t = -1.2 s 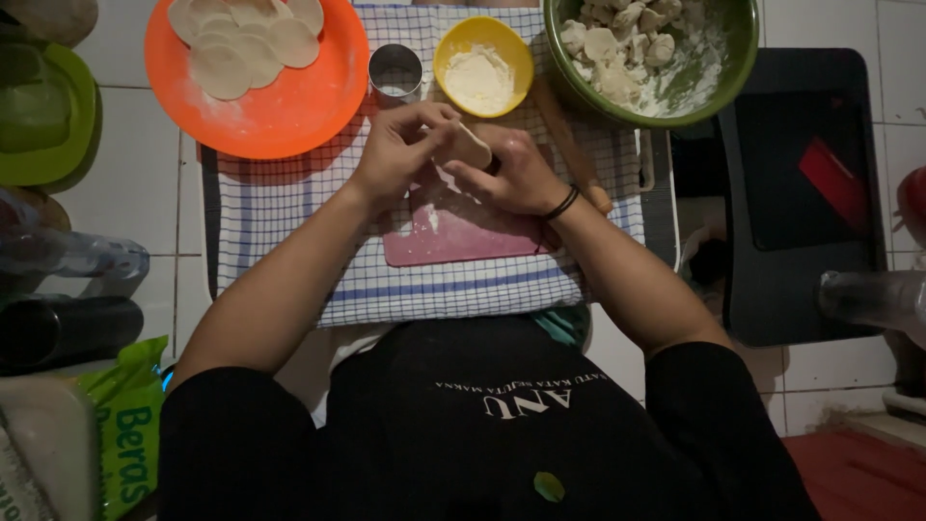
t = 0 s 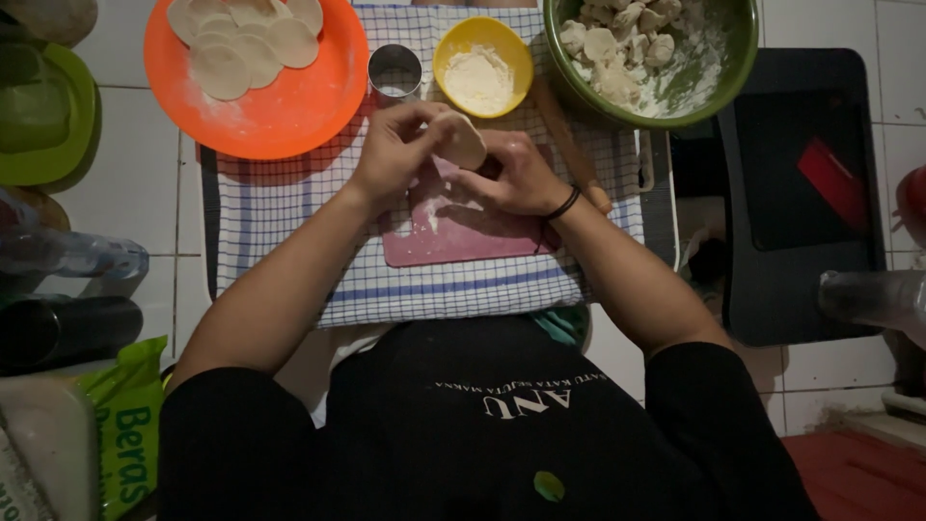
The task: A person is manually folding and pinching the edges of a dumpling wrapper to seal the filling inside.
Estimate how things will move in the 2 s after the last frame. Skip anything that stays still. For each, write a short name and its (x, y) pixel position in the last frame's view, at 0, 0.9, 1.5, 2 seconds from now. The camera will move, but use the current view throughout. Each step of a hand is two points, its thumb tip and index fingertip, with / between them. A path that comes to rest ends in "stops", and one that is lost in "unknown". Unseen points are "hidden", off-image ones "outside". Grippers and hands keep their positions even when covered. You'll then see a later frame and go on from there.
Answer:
left hand: (453, 118)/(451, 125) (465, 138)/(463, 130) (468, 139)/(460, 153) (456, 124)/(457, 147)
right hand: (447, 177)/(475, 179) (460, 165)/(480, 180) (464, 165)/(485, 183) (471, 149)/(490, 180)

